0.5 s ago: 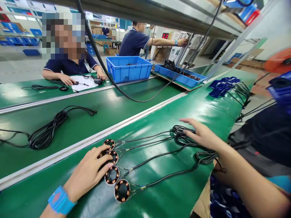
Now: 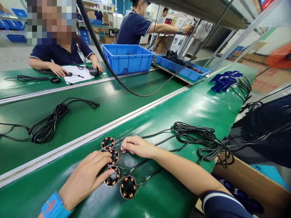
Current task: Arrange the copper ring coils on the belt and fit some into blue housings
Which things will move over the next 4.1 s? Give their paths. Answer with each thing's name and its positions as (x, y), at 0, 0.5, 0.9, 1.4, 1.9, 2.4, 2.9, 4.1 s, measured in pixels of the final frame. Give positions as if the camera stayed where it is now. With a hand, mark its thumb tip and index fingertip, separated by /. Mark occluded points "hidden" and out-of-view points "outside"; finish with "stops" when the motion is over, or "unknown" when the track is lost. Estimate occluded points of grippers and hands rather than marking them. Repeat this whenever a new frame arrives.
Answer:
copper ring coil with black cord: (108, 144) (108, 144) (111, 144) (110, 145) (110, 145) (110, 145) (109, 146) (105, 154)
copper ring coil with black cord: (113, 157) (111, 159) (112, 160) (112, 160) (112, 160) (112, 160) (111, 162) (109, 170)
copper ring coil with black cord: (112, 176) (112, 176) (112, 176) (115, 177) (111, 183) stops
copper ring coil with black cord: (128, 187) (128, 187) (128, 187) (131, 186) (120, 199) (114, 200) (111, 206) hidden
pair of copper ring coils with black cords: hidden hidden hidden hidden hidden (21, 117) (21, 117) (45, 101)
left hand: (112, 172)/(114, 163) (111, 161)/(112, 150) (112, 161)/(115, 147) (128, 196)/(127, 180) (121, 217)/(117, 205) (115, 213)/(110, 207) (109, 162)/(110, 150) unknown
right hand: (120, 146)/(122, 151) (122, 135)/(120, 139) (120, 136)/(119, 140) (144, 150)/(137, 140) (222, 170)/(218, 157) (207, 148)/(206, 142) (166, 132)/(162, 132) (126, 107)/(124, 102)

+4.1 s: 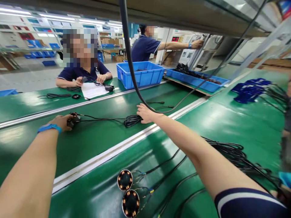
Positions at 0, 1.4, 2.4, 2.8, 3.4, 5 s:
pair of copper ring coils with black cords: (73, 120) (132, 151) (128, 151) (126, 151) (127, 150) hidden
thick black heat gun cable: (139, 94) (139, 94) (139, 94) (139, 94) (139, 94) (119, 121)
right hand: (141, 122)/(139, 116) (192, 131)/(186, 129) (129, 138)/(127, 136) (126, 140)/(127, 141) (127, 136)/(124, 137) unknown

